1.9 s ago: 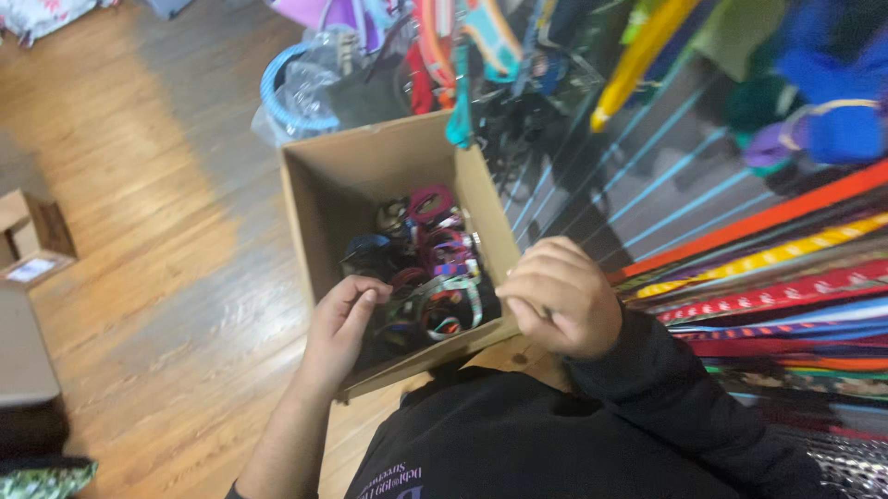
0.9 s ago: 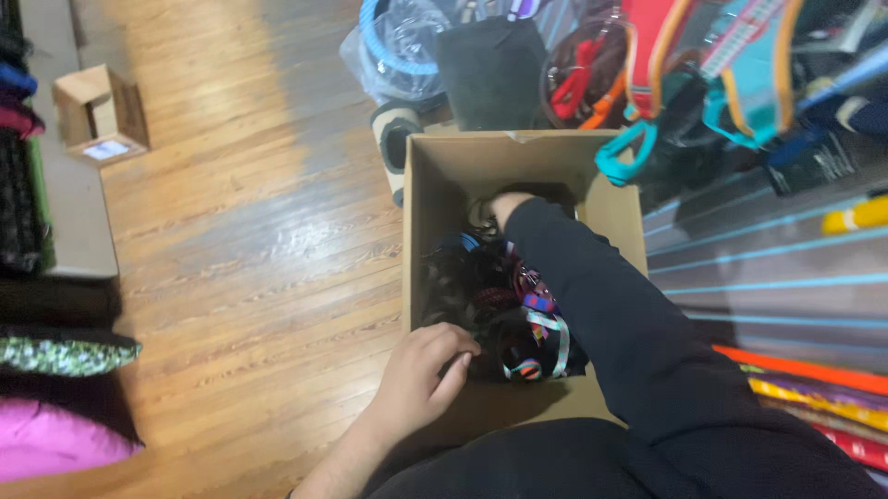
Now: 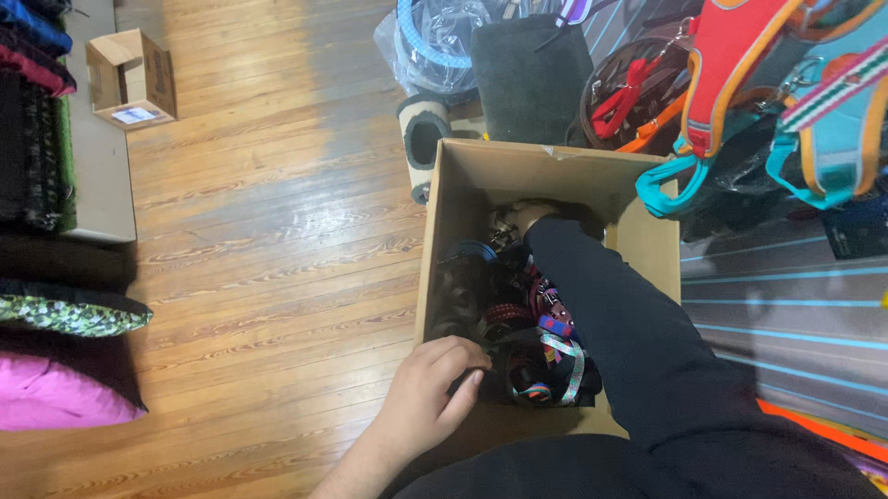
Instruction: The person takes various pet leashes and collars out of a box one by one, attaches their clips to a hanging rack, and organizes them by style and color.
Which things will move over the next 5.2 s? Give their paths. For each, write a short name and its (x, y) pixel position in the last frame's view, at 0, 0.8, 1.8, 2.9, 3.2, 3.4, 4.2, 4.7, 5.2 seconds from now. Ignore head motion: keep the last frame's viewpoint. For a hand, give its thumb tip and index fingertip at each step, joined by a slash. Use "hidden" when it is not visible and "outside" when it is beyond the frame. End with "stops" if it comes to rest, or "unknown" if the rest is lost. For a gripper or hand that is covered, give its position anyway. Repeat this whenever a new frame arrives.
camouflage leash: (502, 226) (562, 248) outside outside hidden hidden outside outside hidden
left hand: (480, 371)/(485, 370) (475, 374)/(488, 371) outside outside unknown
right hand: (510, 218)/(512, 210) (557, 281)/(567, 271) outside unknown

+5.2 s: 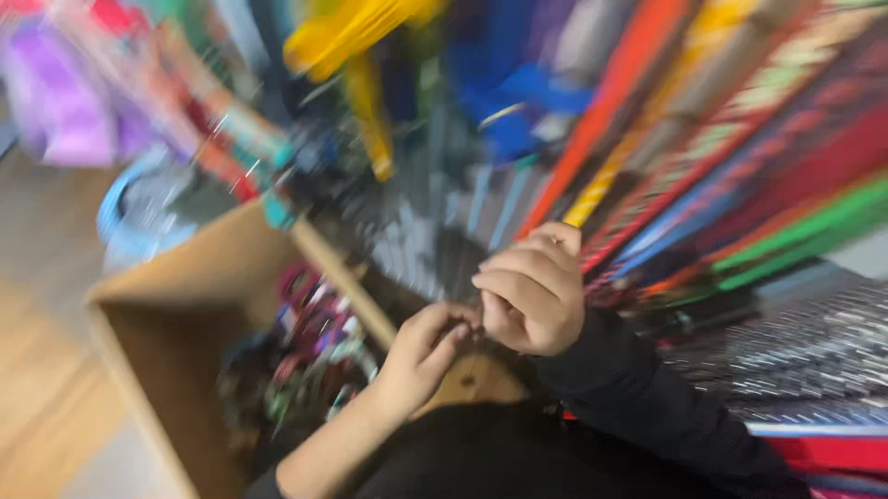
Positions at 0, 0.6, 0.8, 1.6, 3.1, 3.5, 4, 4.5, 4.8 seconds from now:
pink leash: (297, 284) (297, 284) (297, 284) (304, 295) (218, 365) (286, 373) (410, 347) (523, 337) (546, 358)
left hand: (467, 325)/(479, 323) (256, 389)/(274, 376) (212, 410)/(228, 397) (218, 412)/(227, 396) (184, 398)/(188, 379) (238, 394)/(244, 377) (325, 340)/(328, 329) (455, 283)/(458, 274) (521, 291)/(527, 285)
right hand: (487, 282)/(476, 280) (220, 304)/(223, 305) (205, 295)/(204, 291) (299, 284)/(290, 280) (215, 361)/(199, 333) (257, 381)/(251, 336) (416, 341)/(394, 298) (517, 347)/(499, 308) (558, 361)/(515, 310)

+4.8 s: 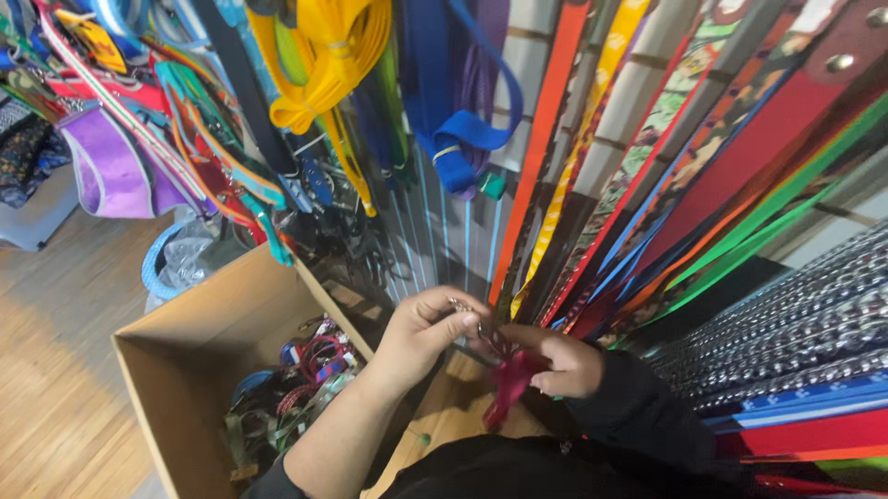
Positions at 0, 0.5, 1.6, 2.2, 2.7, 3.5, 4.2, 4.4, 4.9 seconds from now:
pink leash: (511, 381) (506, 376) (610, 283) (616, 235) (562, 276) stops
left hand: (476, 316)/(484, 312) (541, 318)/(548, 328) (451, 292)/(473, 280) (453, 293)/(472, 296) (466, 321)/(481, 327) (421, 340)/(436, 341) (308, 415)/(317, 408) (273, 437)/(284, 426) (157, 473)/(177, 456)
right hand: (521, 383)/(484, 337) (520, 333)/(504, 291) (816, 76)/(717, 118) outside/(730, 41) (618, 139)/(674, 43) (615, 61)/outside (348, 390)/(338, 388) (314, 420)/(304, 415) (233, 362)/(240, 360)

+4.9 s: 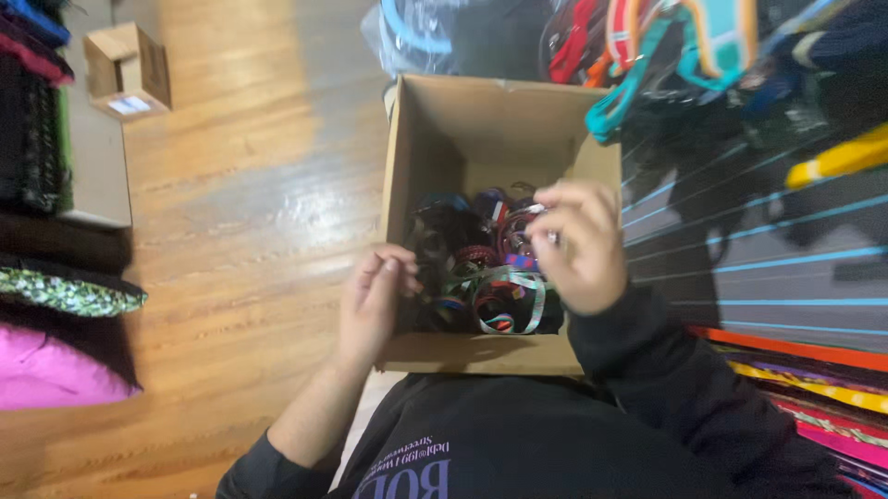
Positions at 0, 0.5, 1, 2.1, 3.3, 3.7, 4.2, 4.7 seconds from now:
brown multicolor patterned leash: hidden hidden (540, 207) (471, 173) (730, 282) (813, 366) (862, 494) outside
left hand: (389, 263)/(410, 261) (385, 276)/(408, 282) (393, 268)/(412, 278) (416, 268)/(435, 271) (590, 321)/(619, 308) (741, 447)/(760, 448) outside outside
right hand: (529, 240)/(529, 238) (458, 197)/(461, 191) (481, 231)/(475, 205) (500, 174)/(483, 156) (780, 279)/(795, 251) (832, 367)/(854, 341) outside outside

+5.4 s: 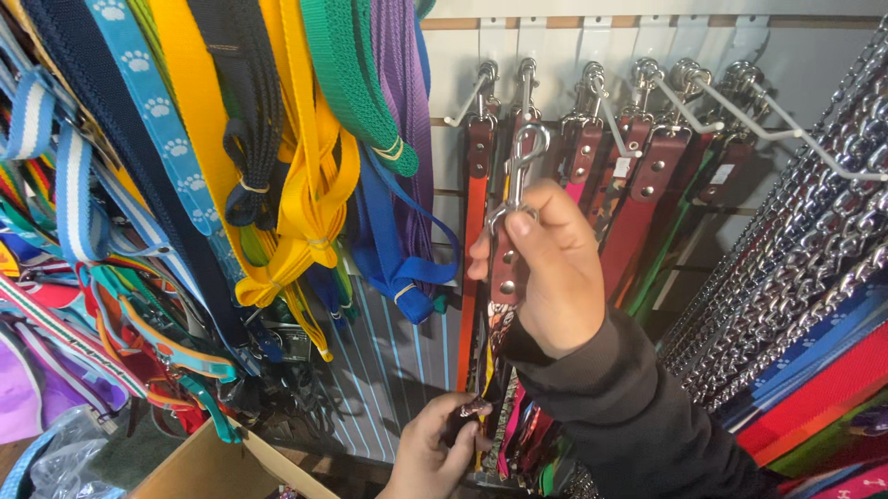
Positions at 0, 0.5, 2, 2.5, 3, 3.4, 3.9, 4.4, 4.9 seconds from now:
left hand: (475, 426)/(477, 402) (484, 433)/(462, 390) outside outside outside outside outside outside outside
right hand: (514, 216)/(513, 228) (514, 167)/(514, 191) outside outside outside outside outside outside outside

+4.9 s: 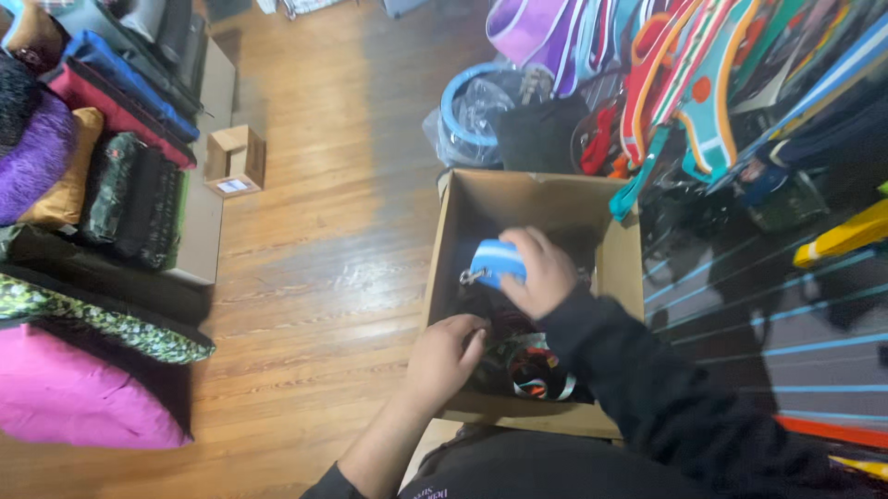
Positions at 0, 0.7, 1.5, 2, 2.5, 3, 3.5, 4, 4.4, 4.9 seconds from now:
blue and white striped leash: (495, 263) (585, 408) outside outside outside hidden hidden hidden hidden hidden
left hand: (484, 335)/(486, 332) (545, 356)/(542, 363) outside outside outside (885, 439)/outside (795, 395)/(792, 402) (740, 431)/(746, 428) (732, 434)/(736, 434) (653, 394)/(655, 397)
right hand: (502, 276)/(499, 238) (571, 413)/(573, 380) outside outside outside unknown

